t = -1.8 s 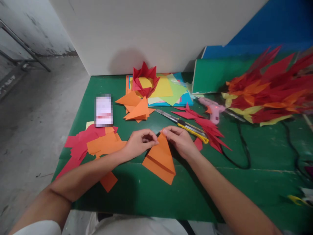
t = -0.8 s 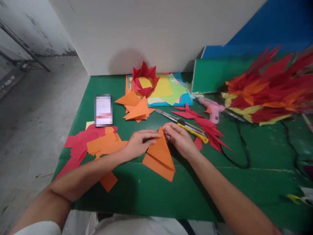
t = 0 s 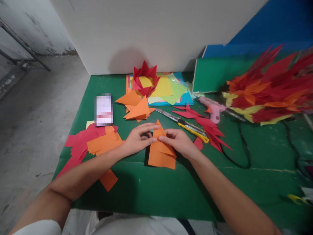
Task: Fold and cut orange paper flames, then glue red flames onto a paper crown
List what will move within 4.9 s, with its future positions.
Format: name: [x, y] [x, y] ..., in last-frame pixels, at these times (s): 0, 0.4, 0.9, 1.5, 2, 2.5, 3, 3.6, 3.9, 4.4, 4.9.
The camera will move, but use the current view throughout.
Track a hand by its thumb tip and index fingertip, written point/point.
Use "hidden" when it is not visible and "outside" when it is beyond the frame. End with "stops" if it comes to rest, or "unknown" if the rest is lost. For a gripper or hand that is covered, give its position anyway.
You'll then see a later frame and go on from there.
folded orange paper sheet: [161, 149] [161, 149] [161, 150] [161, 150] [161, 152] [155, 142] [149, 128] [165, 126] [175, 126] [152, 139] [152, 136]
left hand: [157, 139]/[161, 128] [157, 139]/[161, 128] [156, 140]/[162, 124] [154, 142]/[162, 119] [156, 144]/[166, 125] [152, 135]/[156, 115] [144, 123]/[139, 104] [153, 132]/[147, 116] [148, 127]/[149, 120] [147, 136]/[153, 139] [149, 132]/[154, 135]
right hand: [157, 137]/[160, 140] [157, 138]/[159, 140] [157, 138]/[159, 141] [156, 139]/[161, 142] [159, 133]/[159, 139] [160, 134]/[164, 142] [164, 129]/[163, 133] [165, 129]/[164, 120] [171, 129]/[172, 126] [156, 147]/[150, 146] [159, 140]/[160, 143]

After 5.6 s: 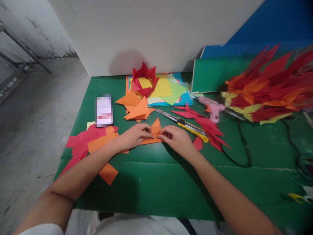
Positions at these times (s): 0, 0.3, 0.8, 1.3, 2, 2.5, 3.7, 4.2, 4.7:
yellow utility knife: [186, 126] [186, 126] [186, 126] [186, 126] [186, 126] [186, 126] [186, 126] [186, 126] [179, 121]
left hand: [150, 135]/[156, 139] [151, 135]/[156, 139] [151, 135]/[156, 139] [150, 135]/[155, 139] [151, 137]/[153, 139] [151, 136]/[153, 139] [150, 135]/[153, 139] [151, 140]/[155, 138] [153, 142]/[155, 139]
right hand: [157, 135]/[161, 137] [157, 135]/[161, 137] [158, 135]/[161, 137] [159, 134]/[158, 133] [150, 149]/[144, 143] [153, 147]/[147, 142] [154, 146]/[151, 147] [168, 142]/[169, 148] [179, 124]/[174, 116]

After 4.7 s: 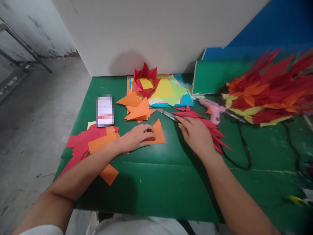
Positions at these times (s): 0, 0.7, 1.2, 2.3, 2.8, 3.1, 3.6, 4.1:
yellow utility knife: [180, 122] [179, 134] [185, 138] [187, 140] [178, 141] [174, 142] [174, 142] [183, 133]
left hand: [154, 143]/[155, 140] [153, 144]/[149, 140] [152, 139]/[153, 140] [153, 137]/[156, 138] [154, 137]/[156, 139] [153, 137]/[156, 140] [149, 134]/[157, 135] [153, 147]/[156, 137]
right hand: [180, 125]/[175, 117] [180, 135]/[169, 131] [174, 138]/[168, 137] [179, 141]/[172, 143] [172, 142]/[163, 144] [167, 145]/[159, 146] [175, 143]/[164, 143] [180, 132]/[173, 130]

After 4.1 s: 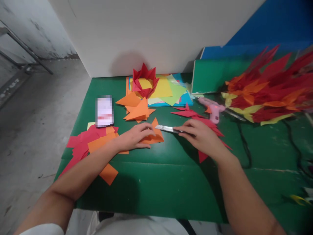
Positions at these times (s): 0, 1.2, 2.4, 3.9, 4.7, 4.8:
folded orange paper sheet: [154, 134] [153, 134] [155, 135] [149, 115] [151, 113] [149, 108]
yellow utility knife: [182, 133] [176, 146] [187, 126] [190, 133] [195, 88] [192, 87]
pile of folded orange paper triangles: [136, 108] [136, 108] [136, 108] [136, 108] [134, 101] [134, 100]
left hand: [152, 146]/[155, 136] [146, 134]/[155, 135] [152, 145]/[161, 138] [115, 152]/[123, 141] [137, 113]/[144, 105] [136, 111]/[143, 101]
right hand: [180, 132]/[173, 129] [169, 145]/[161, 143] [184, 126]/[180, 120] [199, 117]/[197, 106] [195, 96]/[193, 86] [189, 89]/[191, 76]

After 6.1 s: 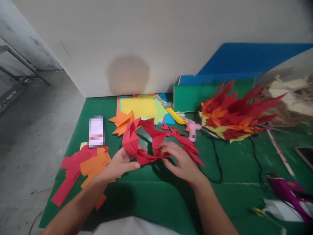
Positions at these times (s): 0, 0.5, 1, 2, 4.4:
red paper crown: [144, 142] [140, 135] [144, 140] stops
pink hot glue gun: [192, 128] [192, 128] [196, 128] [183, 134] [176, 147]
red diamond-shaped paper flame: [186, 173] [186, 173] [186, 173] [140, 148] [139, 136]
left hand: [141, 161]/[141, 147] [138, 142]/[137, 140] [157, 176]/[162, 182] [138, 155]/[144, 154] [139, 135]/[140, 137]
right hand: [165, 156]/[160, 155] [193, 131]/[200, 128] [194, 134]/[203, 128] [172, 143]/[175, 145] [164, 152]/[167, 148]

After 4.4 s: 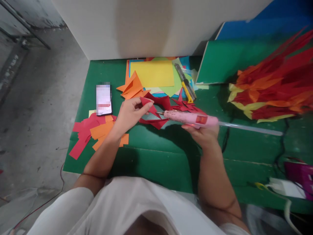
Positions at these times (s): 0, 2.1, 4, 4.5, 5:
pink hot glue gun: [193, 119] [199, 123] [213, 108] [224, 111] [223, 109]
red diamond-shaped paper flame: [150, 106] [146, 104] [155, 113] [147, 110] [147, 111]
left hand: [153, 103]/[153, 106] [148, 98]/[147, 99] [158, 110]/[160, 108] [151, 108]/[153, 107] [151, 114]/[152, 108]
right hand: [178, 124]/[180, 121] [183, 126]/[187, 123] [220, 108]/[203, 105] [222, 112]/[218, 118] [193, 119]/[193, 115]

